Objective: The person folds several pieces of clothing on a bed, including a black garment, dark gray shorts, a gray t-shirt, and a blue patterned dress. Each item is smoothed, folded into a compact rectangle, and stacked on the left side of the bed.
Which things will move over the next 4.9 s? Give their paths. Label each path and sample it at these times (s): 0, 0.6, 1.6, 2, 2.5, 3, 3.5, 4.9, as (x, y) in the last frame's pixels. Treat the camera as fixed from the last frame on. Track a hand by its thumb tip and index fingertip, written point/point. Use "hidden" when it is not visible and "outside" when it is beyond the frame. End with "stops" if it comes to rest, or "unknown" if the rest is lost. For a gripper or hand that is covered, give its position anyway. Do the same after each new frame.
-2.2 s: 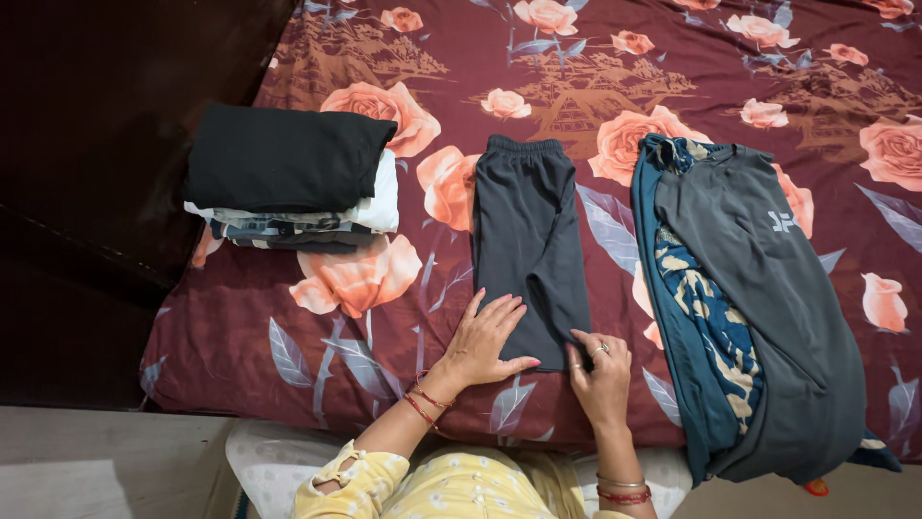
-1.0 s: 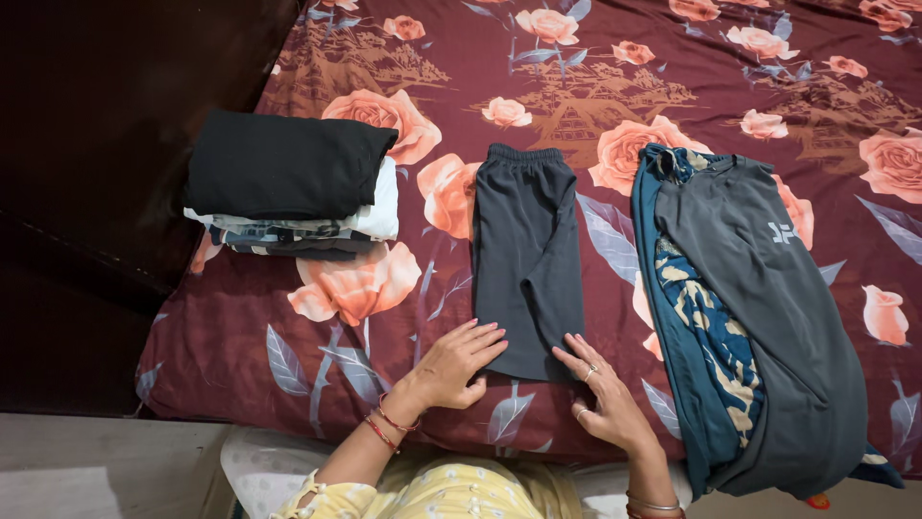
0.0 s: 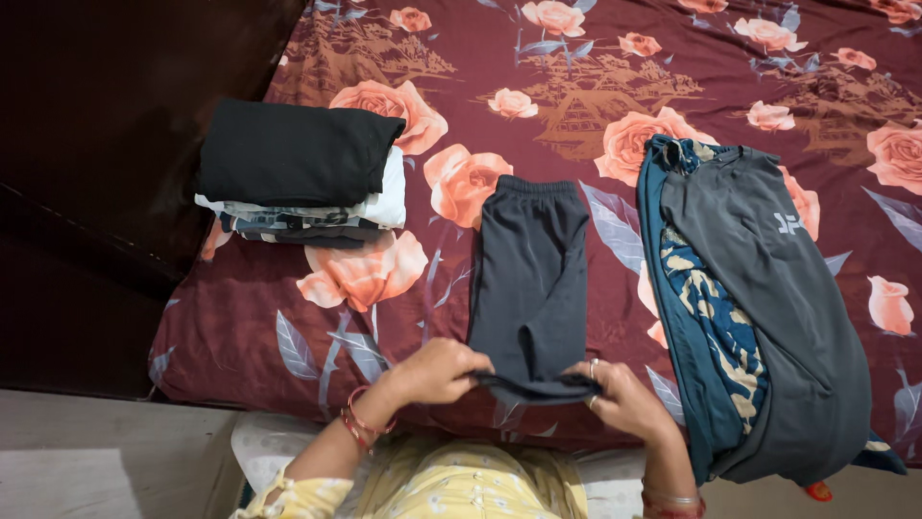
dark gray shorts: (532, 288) (532, 261) (535, 251) (529, 259) (535, 317) (540, 272) (543, 269) (535, 277)
left hand: (468, 382)/(483, 375) (494, 286)/(481, 254) (538, 329)/(532, 276) (484, 333)/(495, 285) (479, 351)/(481, 334) (508, 268)/(489, 255) (502, 251)/(478, 226) (507, 271)/(484, 267)
right hand: (595, 399)/(566, 372) (577, 299)/(583, 276) (530, 324)/(542, 281) (561, 348)/(553, 296) (598, 384)/(578, 363) (586, 274)/(592, 261) (608, 270)/(621, 254) (570, 291)/(570, 289)

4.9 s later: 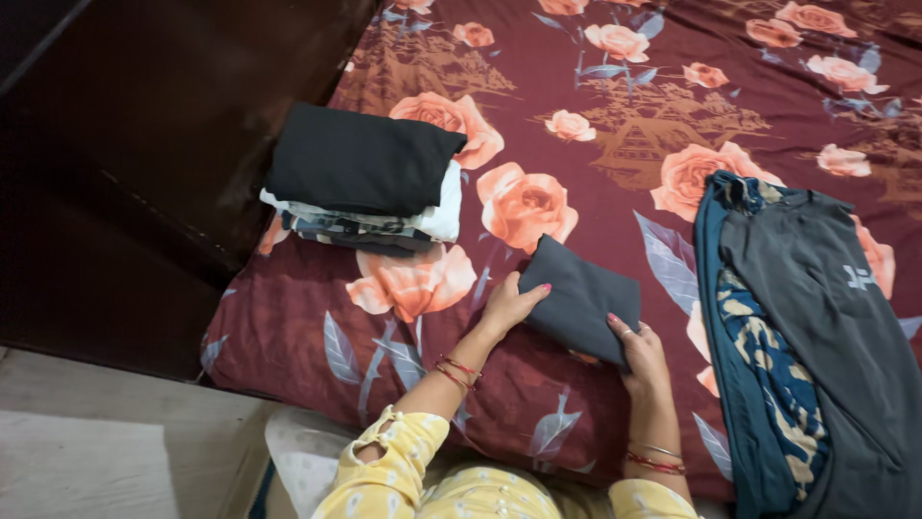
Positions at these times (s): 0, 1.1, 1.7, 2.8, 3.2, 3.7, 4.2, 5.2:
dark gray shorts: (579, 298) (355, 160) (363, 167) (346, 145) stops
gray t-shirt with white logo: (836, 346) (836, 346) (836, 346) (836, 346) (836, 346) (847, 346) (618, 324) (631, 235)
left hand: (548, 289)/(524, 283) (302, 151)/(263, 129) (390, 164)/(347, 126) (383, 149)/(331, 110) (478, 217)/(436, 162) (556, 319)/(533, 264) (544, 316)/(525, 276) (569, 162)/(532, 127)
right hand: (612, 315)/(611, 312) (399, 183)/(430, 152) (403, 183)/(416, 139) (631, 318)/(667, 292) (758, 335)/(795, 323) (796, 320)/(806, 316) (517, 337)/(509, 339) (799, 259)/(786, 245)

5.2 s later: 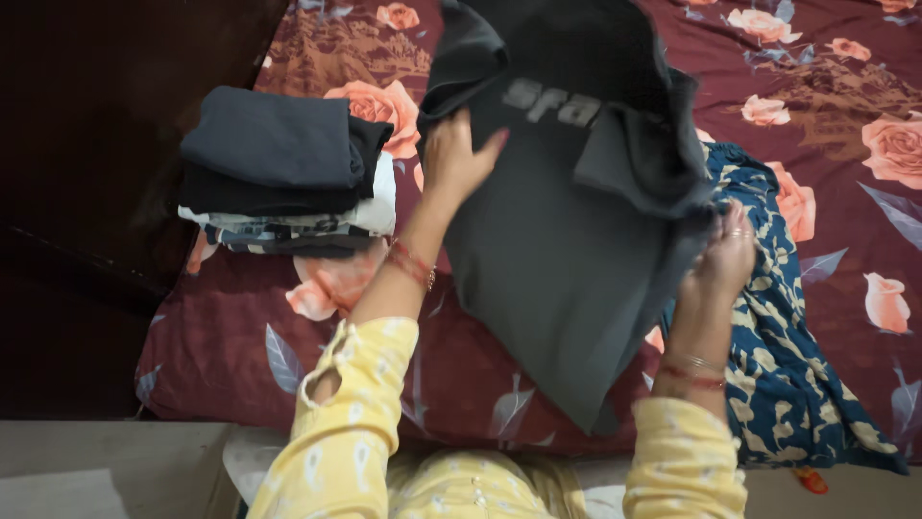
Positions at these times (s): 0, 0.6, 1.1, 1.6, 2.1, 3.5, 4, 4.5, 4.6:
gray t-shirt with white logo: (569, 209) (546, 253) (539, 270) (533, 305) (532, 301) (536, 146) (555, 161) (558, 230) (558, 232)
left hand: (505, 143)/(465, 110) (492, 281)/(448, 269) (469, 293)/(472, 276) (424, 304)/(400, 274) (466, 202)/(414, 189) (475, 216)/(429, 187) (443, 206)/(436, 187) (431, 316)/(425, 302) (430, 310)/(425, 298)
right hand: (733, 216)/(721, 203) (617, 299)/(625, 290) (635, 336)/(629, 329) (660, 323)/(681, 310) (606, 228)/(652, 211) (571, 261)/(608, 235) (685, 255)/(688, 247) (722, 344)/(723, 346) (721, 343)/(722, 348)

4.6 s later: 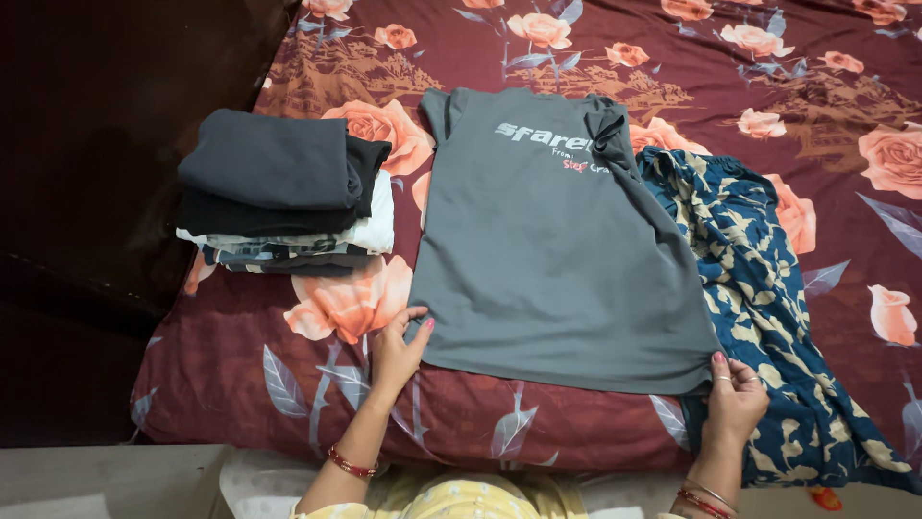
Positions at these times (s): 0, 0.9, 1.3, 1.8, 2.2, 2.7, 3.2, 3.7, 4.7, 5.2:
gray t-shirt with white logo: (555, 247) (548, 261) (523, 259) (524, 264) (513, 264) (493, 271) (501, 273) (497, 269) (509, 252) (515, 245)
left hand: (428, 326)/(423, 313) (461, 336)/(445, 285) (535, 322)/(521, 270) (547, 255)/(526, 233) (597, 194)/(589, 171) (563, 147)/(548, 144) (550, 157)/(537, 143) (528, 164)/(518, 146) (598, 305)/(575, 287) (580, 306)/(565, 313)
right hand: (718, 356)/(720, 360) (710, 367)/(714, 370) (594, 379)/(598, 370) (592, 342)/(601, 330) (596, 336)/(604, 330) (593, 340)/(605, 332) (591, 338)/(603, 331) (591, 337)/(603, 330) (589, 345)/(611, 323) (582, 405)/(596, 397)

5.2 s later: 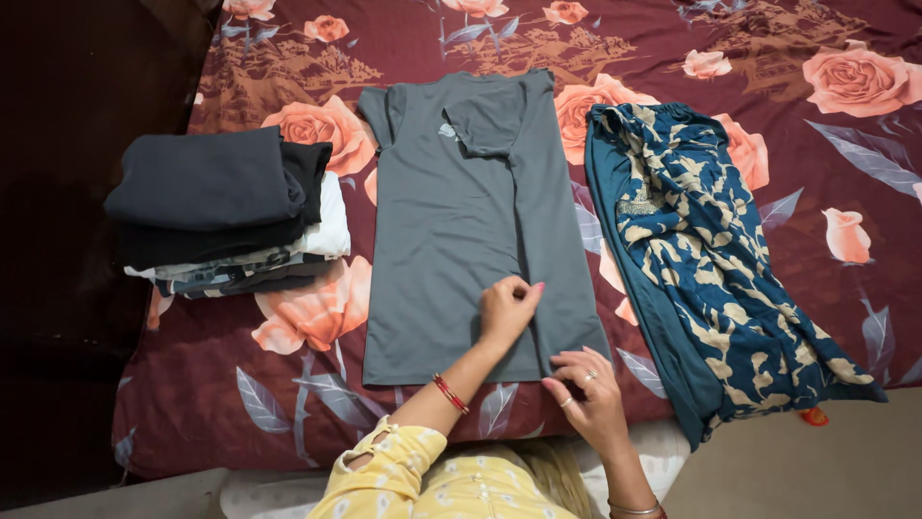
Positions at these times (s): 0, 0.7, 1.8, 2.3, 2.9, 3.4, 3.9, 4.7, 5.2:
gray t-shirt with white logo: (475, 231) (476, 232) (481, 250) (481, 250) (481, 250) (481, 250) (479, 255) stops
left hand: (541, 283)/(529, 291) (508, 346)/(492, 317) (466, 336)/(444, 299) (490, 264)/(445, 219) (474, 256)/(444, 223) (466, 256)/(444, 225) stops
right hand: (551, 379)/(563, 370) (581, 338)/(594, 335) (584, 302)/(618, 266) (524, 245)/(549, 211) (519, 160)/(536, 144) (513, 130)/(537, 116) (473, 150)/(476, 146) (550, 168)/(578, 139) (541, 170)/(564, 161)

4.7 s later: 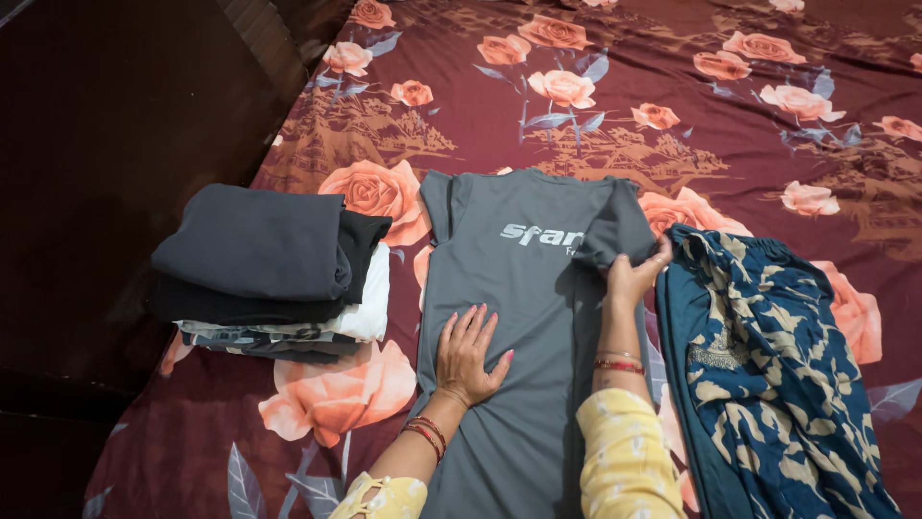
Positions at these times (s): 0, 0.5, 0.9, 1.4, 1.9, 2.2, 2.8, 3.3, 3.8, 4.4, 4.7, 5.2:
left hand: (508, 353)/(493, 313) (508, 352)/(492, 314) (509, 351)/(493, 311) (510, 350)/(495, 310) (507, 352)/(492, 313) (507, 350)/(492, 312) (508, 352)/(493, 314) (507, 349)/(492, 309) (509, 347)/(495, 307) (521, 446)/(491, 348) outside/(488, 454) outside/(442, 512)
right hand: (620, 257)/(660, 233) (610, 260)/(639, 253) (630, 209)/(635, 195) (587, 215)/(608, 191) (597, 247)/(624, 234) (624, 285)/(620, 264) (620, 274)/(621, 256) (594, 218)/(617, 198) (589, 239)/(619, 223) (572, 391)/(619, 350) (562, 503)/(612, 450) outside/(618, 486)

